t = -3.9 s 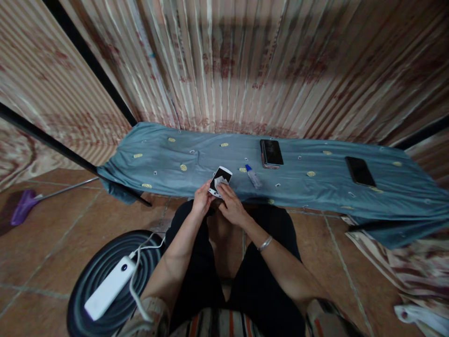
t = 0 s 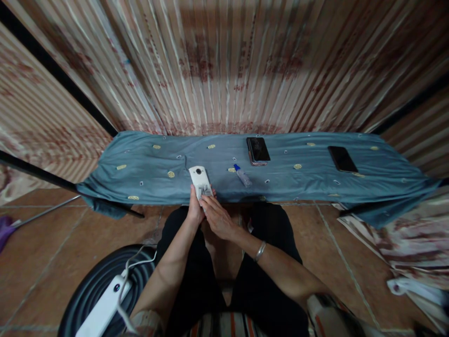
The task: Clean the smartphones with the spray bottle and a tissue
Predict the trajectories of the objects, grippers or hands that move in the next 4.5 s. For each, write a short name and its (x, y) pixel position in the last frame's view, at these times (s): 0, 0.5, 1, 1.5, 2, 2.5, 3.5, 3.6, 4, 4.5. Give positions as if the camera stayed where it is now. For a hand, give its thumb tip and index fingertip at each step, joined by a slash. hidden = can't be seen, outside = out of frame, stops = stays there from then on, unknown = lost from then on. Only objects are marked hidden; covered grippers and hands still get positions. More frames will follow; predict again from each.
white smartphone: (201, 184) (205, 186) (211, 191) (216, 193) (216, 196) (211, 189) (199, 184) (201, 185) (207, 188) (207, 189)
crumpled tissue: (206, 191) (213, 185) (221, 177) (226, 172) (221, 173) (210, 183) (208, 188) (211, 185) (216, 176) (213, 166)
left hand: (191, 186)/(210, 187) (196, 185)/(209, 182) (204, 188)/(214, 184) (209, 190)/(220, 187) (212, 191)/(219, 187) (204, 190)/(215, 186) (190, 183)/(206, 180) (192, 184)/(207, 180) (199, 184)/(211, 180) (199, 186)/(210, 183)
right hand: (206, 213)/(196, 199) (211, 205)/(204, 191) (217, 195)/(213, 182) (220, 190)/(218, 177) (218, 192)/(214, 178) (210, 205)/(203, 190) (210, 208)/(201, 196) (212, 205)/(203, 193) (215, 194)/(208, 182) (213, 181)/(208, 170)

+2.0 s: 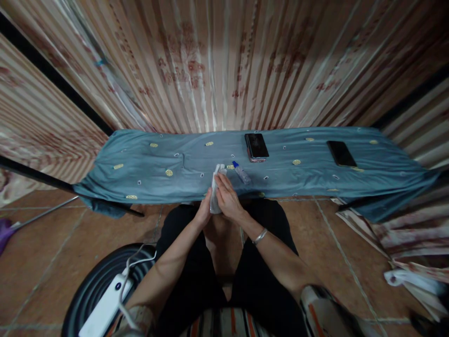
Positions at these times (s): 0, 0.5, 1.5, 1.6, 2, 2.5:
white smartphone: (215, 194) (210, 187) (198, 182) (200, 183) (205, 186) (205, 187)
crumpled tissue: (220, 170) (208, 180) (207, 185) (209, 183) (215, 173) (212, 164)
left hand: (210, 188)/(218, 185) (202, 188)/(214, 184) (188, 181)/(204, 178) (190, 182)/(205, 178) (197, 182)/(209, 178) (198, 184)/(209, 180)
right hand: (217, 190)/(212, 175) (209, 202)/(201, 188) (209, 206)/(199, 194) (210, 203)/(201, 191) (214, 192)/(206, 180) (212, 179)/(206, 167)

